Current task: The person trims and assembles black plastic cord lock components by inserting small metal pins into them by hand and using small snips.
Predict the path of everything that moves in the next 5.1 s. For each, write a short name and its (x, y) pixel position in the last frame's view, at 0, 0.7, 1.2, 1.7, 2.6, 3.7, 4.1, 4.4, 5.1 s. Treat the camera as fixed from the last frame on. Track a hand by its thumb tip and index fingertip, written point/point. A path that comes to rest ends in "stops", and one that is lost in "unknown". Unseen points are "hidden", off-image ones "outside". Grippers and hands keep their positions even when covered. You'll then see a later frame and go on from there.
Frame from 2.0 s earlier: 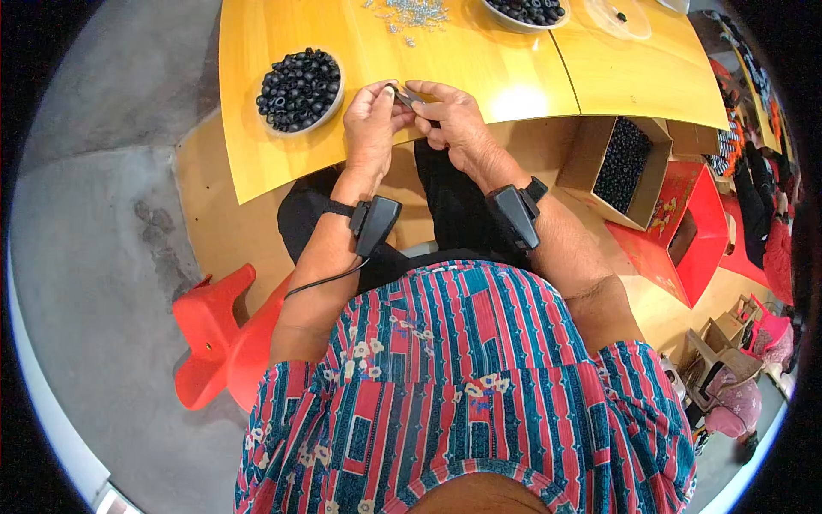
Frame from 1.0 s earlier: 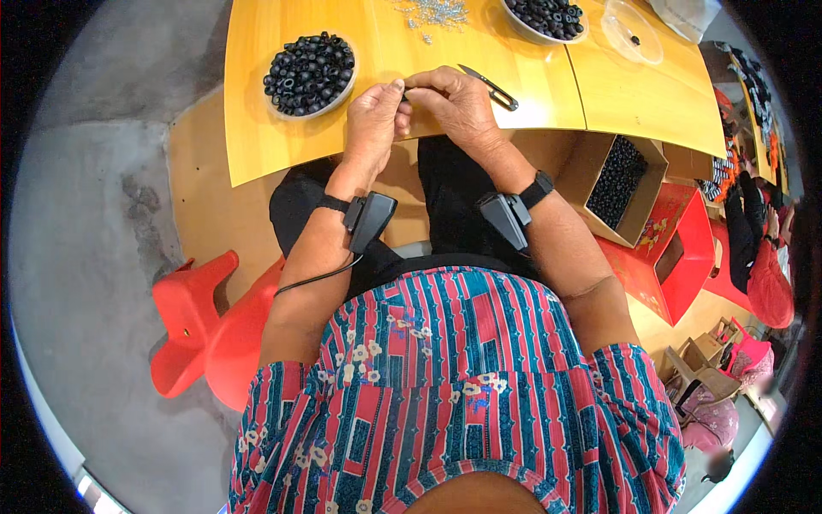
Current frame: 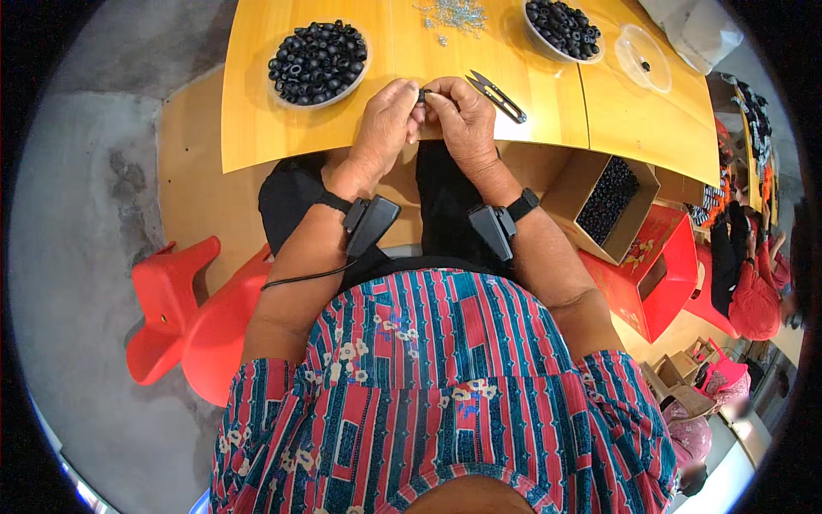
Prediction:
black cord lock assembly: (423, 95) (417, 100) (415, 95) (417, 110) (412, 122) (404, 114) (402, 122) (402, 125) (403, 140)
left hand: (414, 85)/(423, 102) (409, 92)/(408, 101) (407, 85)/(414, 101) (423, 120)/(414, 108) (418, 138)/(412, 110) (411, 130)/(408, 102) (409, 139)/(403, 108) (411, 141)/(401, 111) (378, 140)/(394, 117)
right hand: (432, 97)/(432, 95) (416, 91)/(426, 100) (418, 87)/(426, 99) (426, 105)/(431, 124) (425, 109)/(422, 126) (420, 120)/(419, 111) (418, 127)/(416, 118) (419, 125)/(413, 115) (419, 130)/(415, 127)

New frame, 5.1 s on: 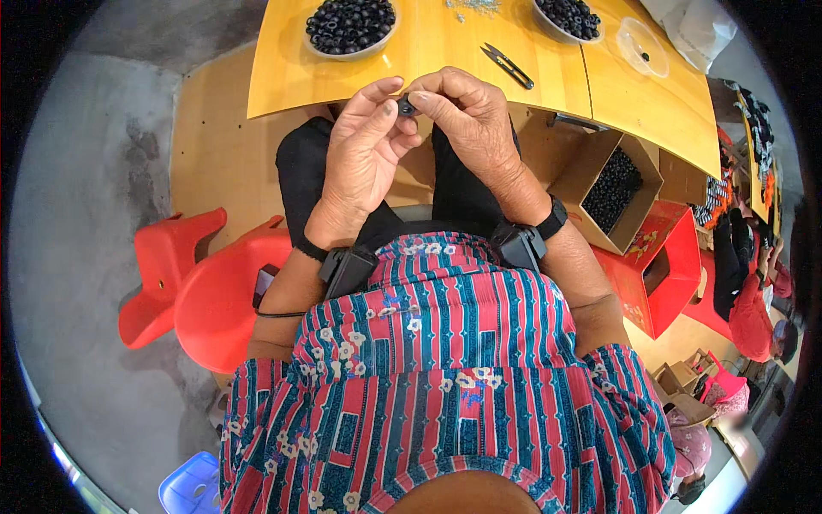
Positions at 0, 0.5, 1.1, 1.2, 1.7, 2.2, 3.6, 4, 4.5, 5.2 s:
black thread snips: (509, 67) (504, 69) (509, 65) (493, 70) (452, 98) (451, 100) (447, 125) (455, 119) (466, 113) (472, 115)
black cord lock assembly: (406, 105) (390, 109) (388, 117) (384, 116) (420, 108) (424, 117) (416, 125) (421, 122) (430, 114) (434, 115)
left hand: (382, 102)/(398, 84) (371, 108)/(392, 92) (369, 115)/(388, 101) (366, 114)/(384, 100) (401, 100)/(417, 92) (412, 112)/(424, 95) (401, 113)/(416, 111) (412, 111)/(428, 105) (419, 101)/(436, 100) (424, 102)/(440, 99)
right hand: (422, 96)/(418, 94) (508, 80)/(516, 64) (517, 78)/(516, 69) (500, 83)/(497, 78) (421, 120)/(425, 96) (427, 126)/(429, 112) (472, 128)/(457, 118) (473, 130)/(459, 119) (483, 121)/(471, 110) (490, 128)/(478, 116)

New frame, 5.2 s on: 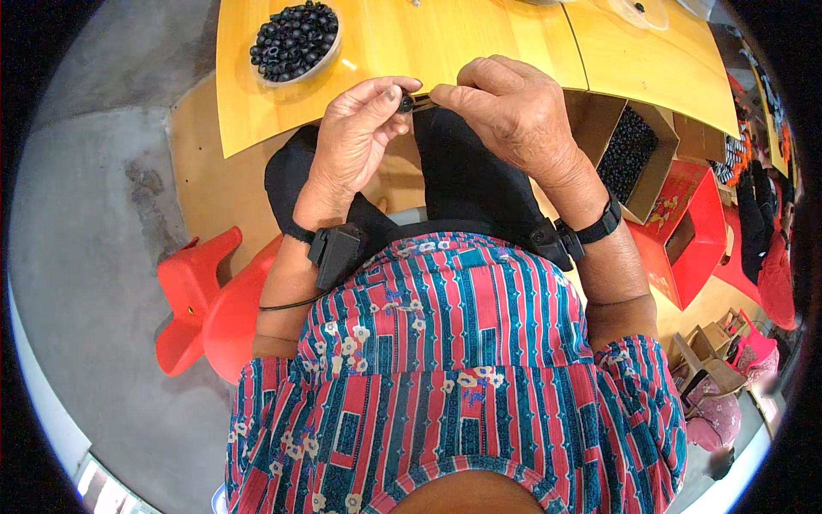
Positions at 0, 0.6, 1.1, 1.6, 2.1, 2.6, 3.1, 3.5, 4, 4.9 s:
black thread snips: (429, 100) (431, 101) (433, 102) (420, 93) (421, 87) (421, 82) (420, 87) (410, 78) (422, 72) (403, 75)
black cord lock assembly: (405, 102) (405, 101) (410, 104) (400, 94) (389, 90) (390, 85) (396, 92) (389, 81) (389, 78) (383, 72)
left hand: (390, 90)/(409, 84) (389, 89)/(407, 83) (396, 94)/(414, 86) (386, 80)/(405, 80) (372, 77)/(395, 74) (373, 73)/(395, 71) (384, 76)/(403, 78) (376, 67)/(395, 67) (375, 64)/(398, 64) (370, 58)/(384, 61)
right hand: (466, 104)/(449, 95) (469, 110)/(454, 98) (469, 113)/(456, 100) (455, 101)/(439, 90) (435, 92)/(427, 84) (432, 87)/(425, 78) (431, 80)/(425, 78) (431, 83)/(421, 76) (433, 74)/(427, 68) (424, 82)/(416, 75)

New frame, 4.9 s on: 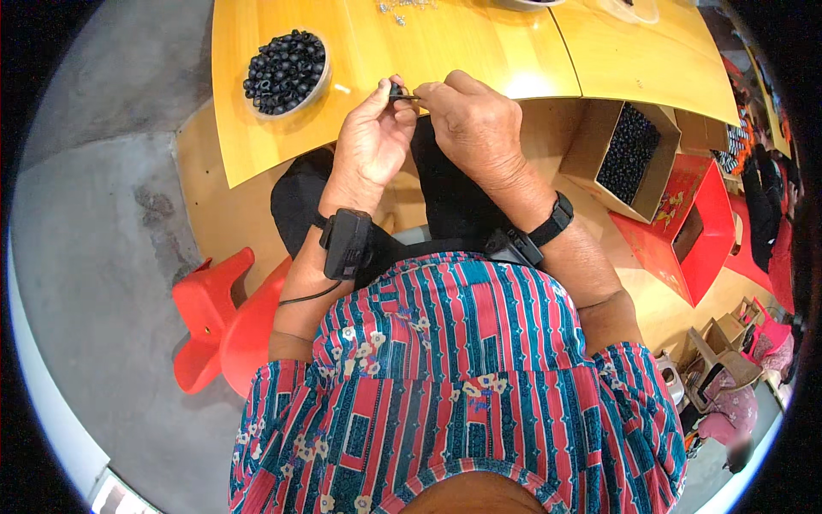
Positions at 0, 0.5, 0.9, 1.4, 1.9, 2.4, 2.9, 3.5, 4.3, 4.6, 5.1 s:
black thread snips: (415, 98) (421, 91) (422, 83) (427, 74) (465, 54) stops
black cord lock assembly: (394, 93) (399, 90) (401, 81) (407, 70) (413, 78) hidden hidden outside stops
left hand: (380, 81)/(395, 82) (382, 80)/(403, 79) (387, 70)/(396, 57) (384, 58)/(392, 47) (393, 71)/(402, 58) (413, 105)/(415, 83) (411, 139)/(422, 104) (376, 164)/(406, 127) (368, 197)/(393, 189) (367, 185)/(388, 191) (371, 182)/(389, 179)
right hand: (436, 103)/(428, 97) (441, 95)/(430, 88) (441, 89)/(429, 80) (432, 81)/(430, 73) (468, 69)/(461, 55) (414, 112)/(411, 100) outside (542, 109)/(541, 100) (672, 29)/(681, 28) (664, 6)/(687, 17) outside/(673, 4)

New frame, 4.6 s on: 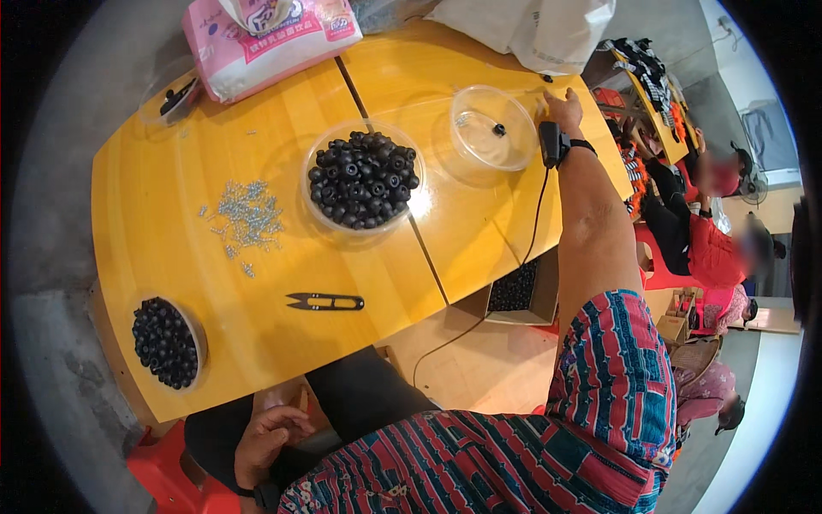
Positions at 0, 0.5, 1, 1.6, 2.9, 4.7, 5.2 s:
left hand: (284, 431)/(302, 418) (286, 425)/(299, 406) (290, 420)/(299, 396) (300, 410)/(311, 385) (289, 437)/(320, 405) (244, 381)/(266, 383) (243, 370)/(262, 373)
right hand: (541, 91)/(566, 90) (538, 80)/(550, 79) (539, 83)/(546, 84) (543, 87)/(545, 88) (242, 367)/(229, 364) (273, 384)/(258, 374) (267, 379)/(250, 372)

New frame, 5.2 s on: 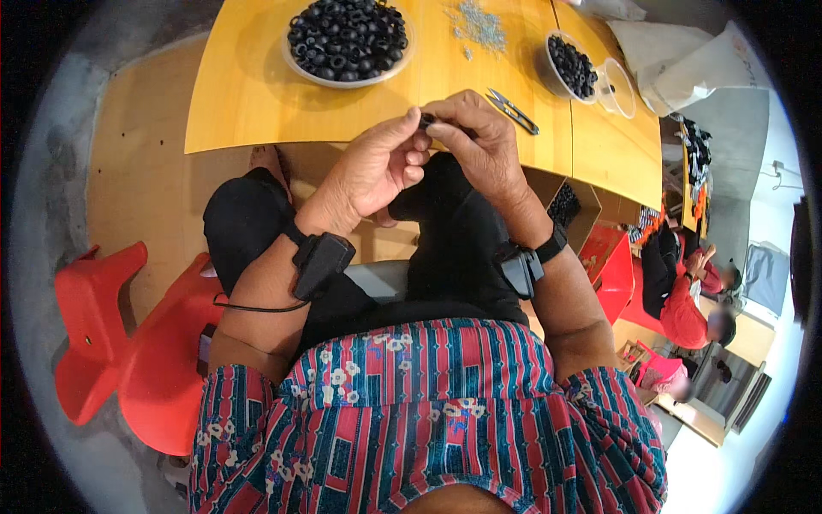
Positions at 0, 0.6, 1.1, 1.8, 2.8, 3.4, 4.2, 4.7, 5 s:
black cord lock shell: (425, 121) (435, 136) (439, 137) (445, 138) (445, 136) (418, 100) (406, 96) (416, 108) (416, 111)
small black cord lock plunger: hidden hidden hidden (398, 10) (418, 7) (436, 100) (438, 104) (435, 96) (429, 102)
left hand: (409, 110)/(424, 127) (423, 123)/(437, 142) (429, 124)/(441, 142) (435, 127)/(447, 141) (435, 127)/(448, 142) (402, 95)/(424, 97) (385, 86)/(411, 96) (397, 94)/(417, 112) (399, 95)/(419, 117)
right hand: (434, 133)/(429, 113) (448, 57)/(447, 48) (426, 37)/(424, 25) (422, 14)/(408, 1) (428, 9)/(423, 1) (442, 106)/(442, 97) (442, 104)/(437, 98) (446, 93)/(428, 91) (439, 95)/(423, 95)

